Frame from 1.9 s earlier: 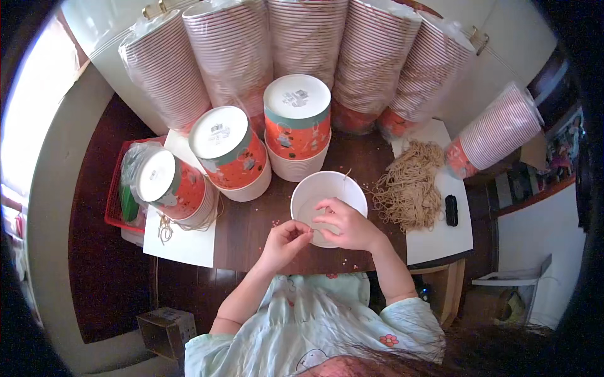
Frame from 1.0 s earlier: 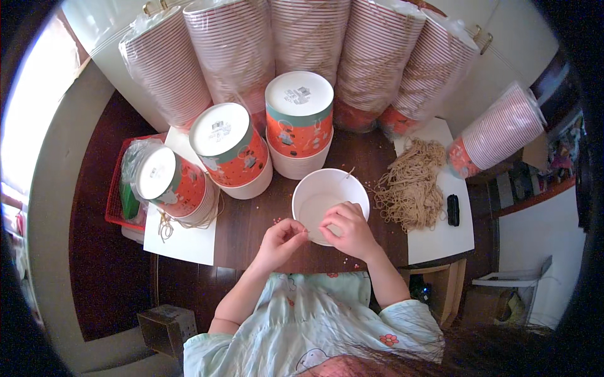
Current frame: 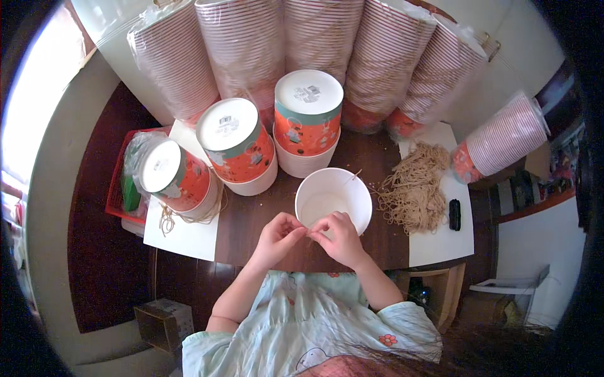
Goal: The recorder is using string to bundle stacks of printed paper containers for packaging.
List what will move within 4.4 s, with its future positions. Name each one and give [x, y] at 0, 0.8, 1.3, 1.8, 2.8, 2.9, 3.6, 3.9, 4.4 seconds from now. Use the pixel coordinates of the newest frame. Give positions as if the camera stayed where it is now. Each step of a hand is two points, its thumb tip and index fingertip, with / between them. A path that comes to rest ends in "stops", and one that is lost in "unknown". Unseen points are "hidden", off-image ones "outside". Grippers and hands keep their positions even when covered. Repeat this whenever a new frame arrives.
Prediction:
left hand: [302, 229]/[300, 225] [303, 237]/[305, 231] [307, 234]/[307, 227] [302, 235]/[302, 234] [307, 241]/[309, 230] [307, 241]/[309, 230] [296, 229]/[295, 224] [310, 237]/[308, 231] [308, 230]/[310, 225]
right hand: [310, 235]/[319, 228] [313, 232]/[322, 224] [313, 233]/[323, 224] [317, 240]/[317, 228] [315, 230]/[317, 227] [316, 230]/[318, 227] [320, 228]/[322, 225] stops

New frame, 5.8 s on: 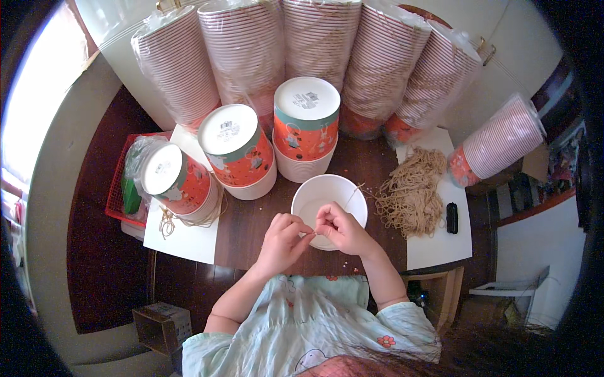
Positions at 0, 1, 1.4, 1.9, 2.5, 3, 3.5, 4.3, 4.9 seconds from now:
piece of tan twine: [316, 233] [312, 237] [313, 233] [299, 237] [298, 238] [299, 241] [297, 243] [308, 257] [305, 262]
left hand: [311, 237]/[308, 232] [300, 242]/[295, 234] [301, 235]/[297, 230] [293, 239]/[293, 235] [293, 241]/[291, 237] [297, 245]/[295, 241] [299, 250]/[297, 241] [297, 242]/[296, 240] [294, 226]/[295, 230]
right hand: [316, 228]/[319, 223] [321, 232]/[322, 223] [321, 233]/[322, 221] [305, 240]/[302, 223] [305, 240]/[307, 236] [303, 244]/[304, 240] [297, 253]/[300, 251] [311, 275]/[309, 271] [309, 280]/[304, 274]

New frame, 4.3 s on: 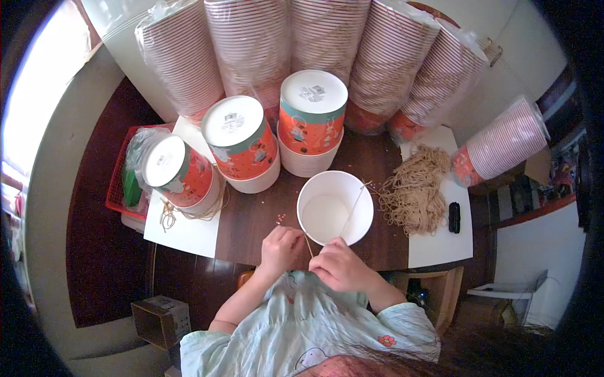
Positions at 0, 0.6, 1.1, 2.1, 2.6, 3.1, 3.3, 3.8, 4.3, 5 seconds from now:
orange printed paper bucket: [335, 208] [338, 209] [305, 195] [177, 168] stops
orange printed paper bucket: [240, 139] [240, 139] [240, 139] [240, 139] [240, 139] [239, 137] [236, 133] [259, 83] [339, 170] [314, 231]
piece of tan twine: [311, 253] [308, 257] [286, 287] [192, 218] [197, 217] hidden hidden hidden hidden hidden
left hand: [300, 237]/[299, 235] [298, 221]/[298, 225] [263, 234]/[264, 234] [163, 200]/[158, 192] [175, 187]/[164, 173] [199, 201]/[186, 187] [231, 205]/[215, 184] [250, 196]/[233, 176] [255, 204]/[249, 186] [279, 219]/[284, 214]
right hand: [314, 271]/[312, 267] [312, 276]/[307, 269] [307, 306]/[293, 300] [208, 228]/[199, 221] [227, 205]/[220, 193] [241, 149]/[242, 139] [239, 143]/[239, 132] [316, 106]/[329, 90] [385, 171]/[372, 161] [351, 205]/[351, 202]

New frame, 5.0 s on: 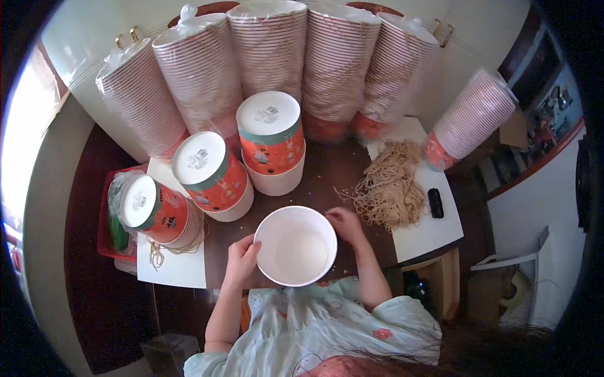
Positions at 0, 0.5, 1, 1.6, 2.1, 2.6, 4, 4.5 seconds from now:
orange printed paper bucket: [295, 246] [310, 247] [320, 240] [322, 237] [321, 238] [322, 238] [322, 237] [313, 238]
piece of tan twine: hidden [338, 192] [330, 184] [342, 219] [344, 224] [342, 226] [341, 226] [296, 247]
left hand: [258, 241]/[263, 235] [275, 246]/[271, 234] [289, 248]/[281, 232] [293, 254]/[284, 236] [290, 258]/[283, 238] [289, 259]/[284, 239] [285, 257]/[285, 251] [264, 259]/[264, 259]
right hand: [328, 215]/[327, 212] [340, 194]/[343, 194] [331, 188]/[332, 186] [300, 239]/[298, 232] [300, 250]/[296, 246] [300, 254]/[297, 249] [294, 251]/[294, 247] [315, 249]/[311, 238]

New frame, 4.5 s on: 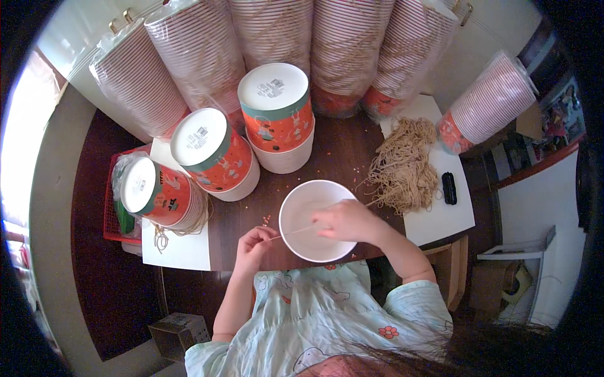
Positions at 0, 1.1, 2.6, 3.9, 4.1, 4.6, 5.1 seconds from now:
piece of tan twine: [302, 230] [289, 235] [280, 226] [271, 231] [270, 233] [269, 233] [270, 241]
left hand: [268, 243]/[269, 243] [266, 229]/[268, 223] [268, 221]/[267, 214] [268, 230]/[267, 228] [269, 235]/[266, 231] [269, 232]/[260, 219] [262, 243]/[254, 235]
right hand: [322, 233]/[317, 221] [305, 241]/[304, 232] [295, 227]/[288, 223] [283, 254]/[282, 250] [280, 255]/[280, 248] [274, 238]/[267, 215] [279, 235]/[272, 218]

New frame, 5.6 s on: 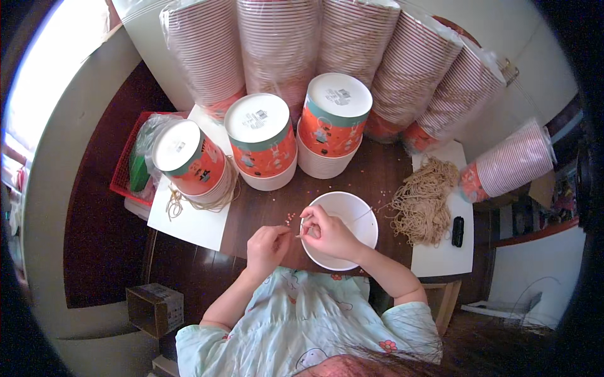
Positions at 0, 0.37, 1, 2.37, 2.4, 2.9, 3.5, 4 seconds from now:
left hand: [288, 237]/[286, 234] [290, 242]/[295, 239] [297, 240]/[295, 232] [301, 240]/[303, 237] [300, 241]/[302, 238] [296, 236]/[294, 235] [300, 242]/[300, 240] [301, 236]/[299, 235]
right hand: [305, 235]/[305, 217] [304, 236]/[305, 217] [304, 235]/[304, 216] [309, 237]/[308, 232] stops

